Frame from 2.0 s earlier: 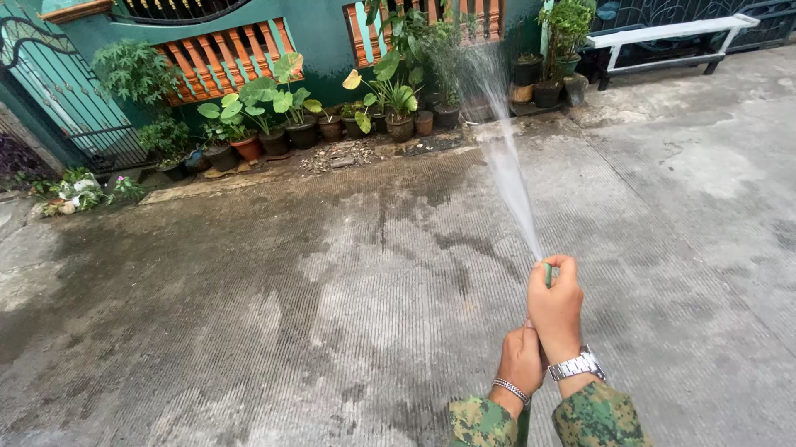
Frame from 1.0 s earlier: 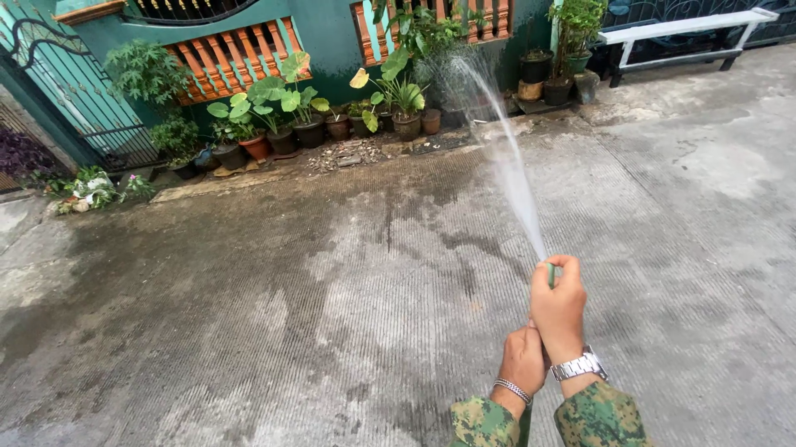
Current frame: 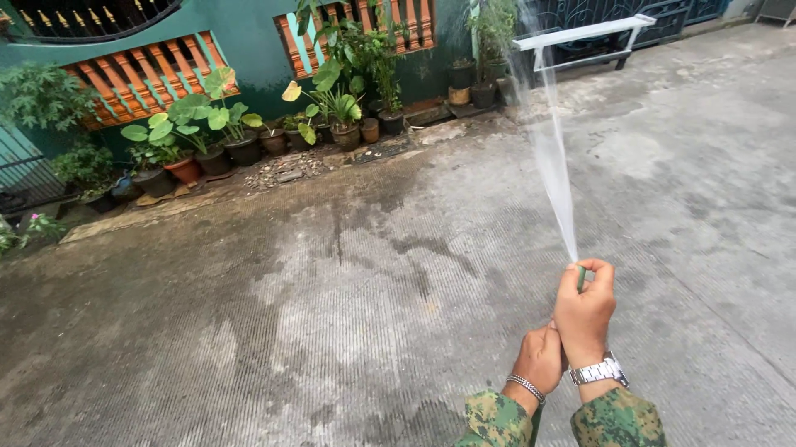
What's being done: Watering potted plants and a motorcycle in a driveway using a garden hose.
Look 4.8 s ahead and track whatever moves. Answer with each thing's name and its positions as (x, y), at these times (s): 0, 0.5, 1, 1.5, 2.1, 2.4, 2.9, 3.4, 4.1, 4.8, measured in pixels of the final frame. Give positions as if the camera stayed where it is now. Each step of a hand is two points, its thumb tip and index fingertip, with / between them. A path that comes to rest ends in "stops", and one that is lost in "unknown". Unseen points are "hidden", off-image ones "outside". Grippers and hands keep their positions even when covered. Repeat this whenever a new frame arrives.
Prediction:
green garden hose: (581, 279) (583, 278) (581, 279) (581, 279) (577, 277) (570, 275) (567, 274) (564, 274) (558, 273) (509, 271)
left hand: (553, 318)/(566, 349) (557, 318)/(571, 351) (555, 318)/(569, 348) (554, 318)/(570, 348) (553, 318)/(570, 347) (549, 316)/(567, 344) (546, 315)/(565, 343) (545, 315)/(566, 340) (540, 313)/(559, 342) (499, 315)/(518, 344)
right hand: (572, 267)/(580, 266) (574, 266)/(581, 267) (572, 266)/(579, 266) (572, 266)/(578, 267) (568, 266)/(576, 266) (561, 265)/(568, 263) (557, 263)/(564, 261) (554, 264)/(560, 262) (549, 262)/(556, 261) (499, 262)/(505, 262)

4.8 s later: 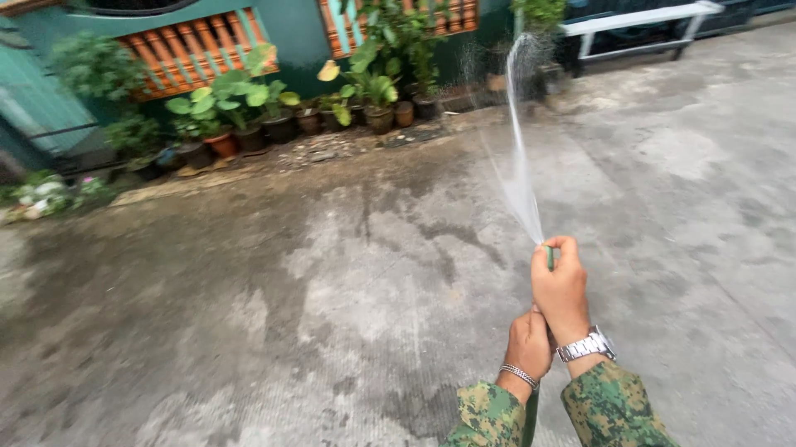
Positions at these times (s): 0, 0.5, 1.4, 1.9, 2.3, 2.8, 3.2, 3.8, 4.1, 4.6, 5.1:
green garden hose: (550, 258) (478, 248) (464, 264) (463, 268) (471, 269) (470, 267) (478, 268) (473, 268) (458, 273) (435, 296) (403, 309)
left hand: (535, 302)/(553, 332) (469, 292)/(490, 316) (454, 307)/(475, 327) (455, 310)/(475, 333) (462, 312)/(482, 336) (461, 310)/(483, 334) (467, 312)/(488, 333) (464, 312)/(485, 338) (453, 318)/(475, 341) (433, 344)/(458, 360) (404, 359)/(424, 369)
right hand: (540, 248)/(546, 248) (468, 239)/(475, 237) (453, 256)/(459, 254) (451, 259)/(457, 259) (463, 262)/(469, 259) (460, 258)/(466, 256) (468, 259)/(474, 257) (463, 259)/(470, 256) (447, 265)/(454, 263) (422, 290)/(428, 289) (390, 304)/(395, 300)

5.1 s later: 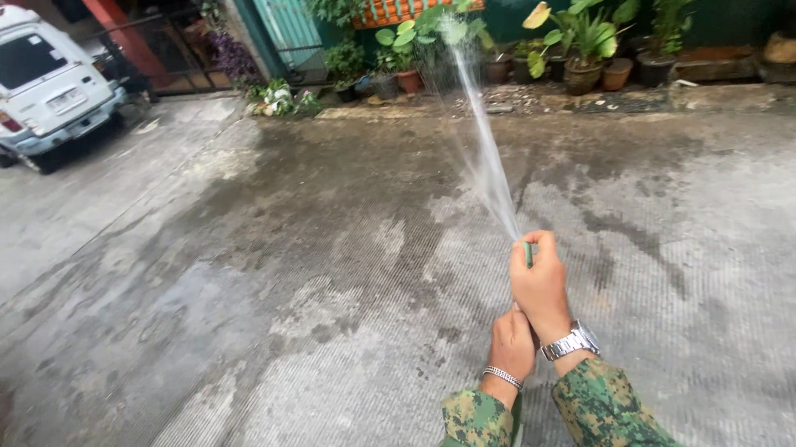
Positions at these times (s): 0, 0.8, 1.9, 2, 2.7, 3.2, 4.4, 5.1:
green garden hose: (529, 255) (472, 228) (394, 196) (388, 193) (360, 157) (355, 154) (336, 165) (336, 163)
left hand: (516, 302)/(533, 319) (464, 274)/(482, 291) (390, 237)/(407, 251) (384, 235)/(401, 250) (356, 193)/(370, 206) (347, 183)/(361, 192) (331, 197)/(345, 208) (330, 195)/(345, 205)
right hand: (518, 244)/(525, 242) (458, 218)/(465, 217) (379, 185)/(385, 185) (373, 183)/(381, 184) (348, 146)/(353, 147) (345, 146)/(351, 146) (322, 156)/(328, 156) (322, 154)/(329, 153)

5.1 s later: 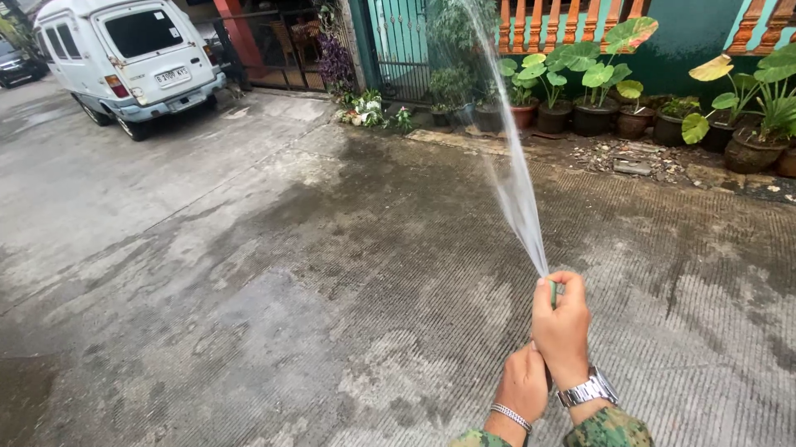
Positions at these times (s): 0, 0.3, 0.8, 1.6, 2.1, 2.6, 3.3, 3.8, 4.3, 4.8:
green garden hose: (553, 294) (554, 290) (567, 293) (564, 287) (544, 285) (492, 282) (478, 281) (484, 282) (482, 282) (502, 279)
left hand: (534, 342)/(547, 356) (536, 337)/(549, 352) (547, 343)/(561, 353) (546, 336)/(559, 344) (529, 332)/(542, 348) (484, 330)/(501, 345) (473, 327)/(487, 333) (477, 327)/(489, 335) (477, 329)/(490, 337) (496, 324)/(506, 338)
right hand: (543, 282)/(550, 280) (543, 278)/(551, 277) (555, 281)/(563, 281) (552, 274)/(559, 274) (532, 273)/(539, 272) (480, 273)/(486, 273) (467, 273)/(472, 272) (472, 272)/(478, 273) (473, 272)/(479, 272) (490, 271)/(499, 274)

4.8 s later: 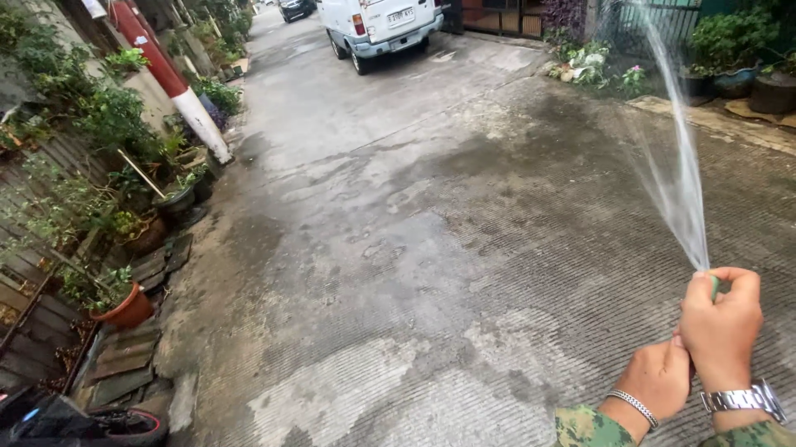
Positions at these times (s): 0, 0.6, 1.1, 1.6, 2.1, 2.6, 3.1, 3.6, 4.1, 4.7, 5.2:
green garden hose: (713, 288) (703, 293) (701, 292) (696, 291) (676, 289) (500, 264) (347, 250) (270, 196) (247, 155) (258, 173) (262, 185)
left hand: (679, 336)/(688, 359) (668, 343)/(682, 354) (667, 339)/(678, 360) (665, 339)/(675, 358) (648, 345)/(655, 364) (498, 318)/(509, 336) (361, 299)/(369, 307) (279, 229)/(287, 238) (251, 177)/(258, 183) (263, 200)/(267, 204) (272, 214)/(278, 218)
right hand: (697, 272)/(710, 280) (691, 277)/(702, 281) (687, 277)/(696, 281) (683, 273)/(692, 279) (661, 276)/(670, 279) (486, 257)/(494, 259) (327, 240)/(334, 239) (257, 192)/(264, 188) (240, 151)/(245, 151) (248, 167)/(252, 167) (249, 176)/(252, 175)

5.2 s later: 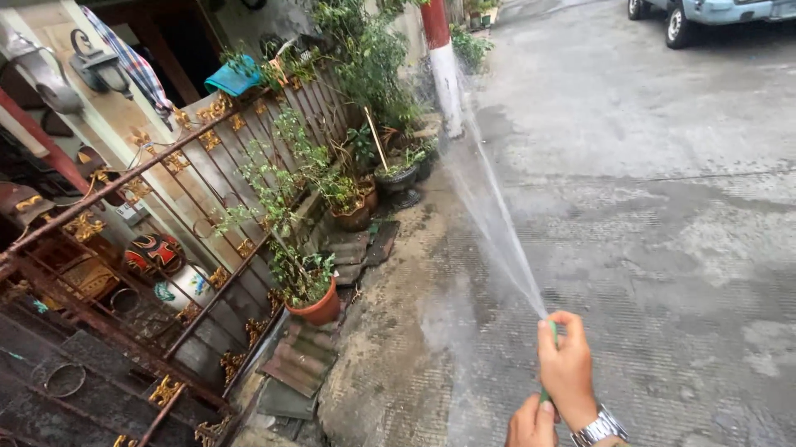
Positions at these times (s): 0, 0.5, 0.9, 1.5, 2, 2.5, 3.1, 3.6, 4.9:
green garden hose: (552, 334) (542, 338) (542, 341) (501, 404) outside outside outside outside outside
left hand: (545, 403)/(553, 415) (536, 404)/(547, 421) (546, 418)/(560, 440) outside outside outside outside outside outside
right hand: (542, 325)/(549, 322) (533, 326)/(537, 324) (529, 329)/(535, 327) (483, 389)/(496, 387) outside/(447, 446) outside outside outside outside

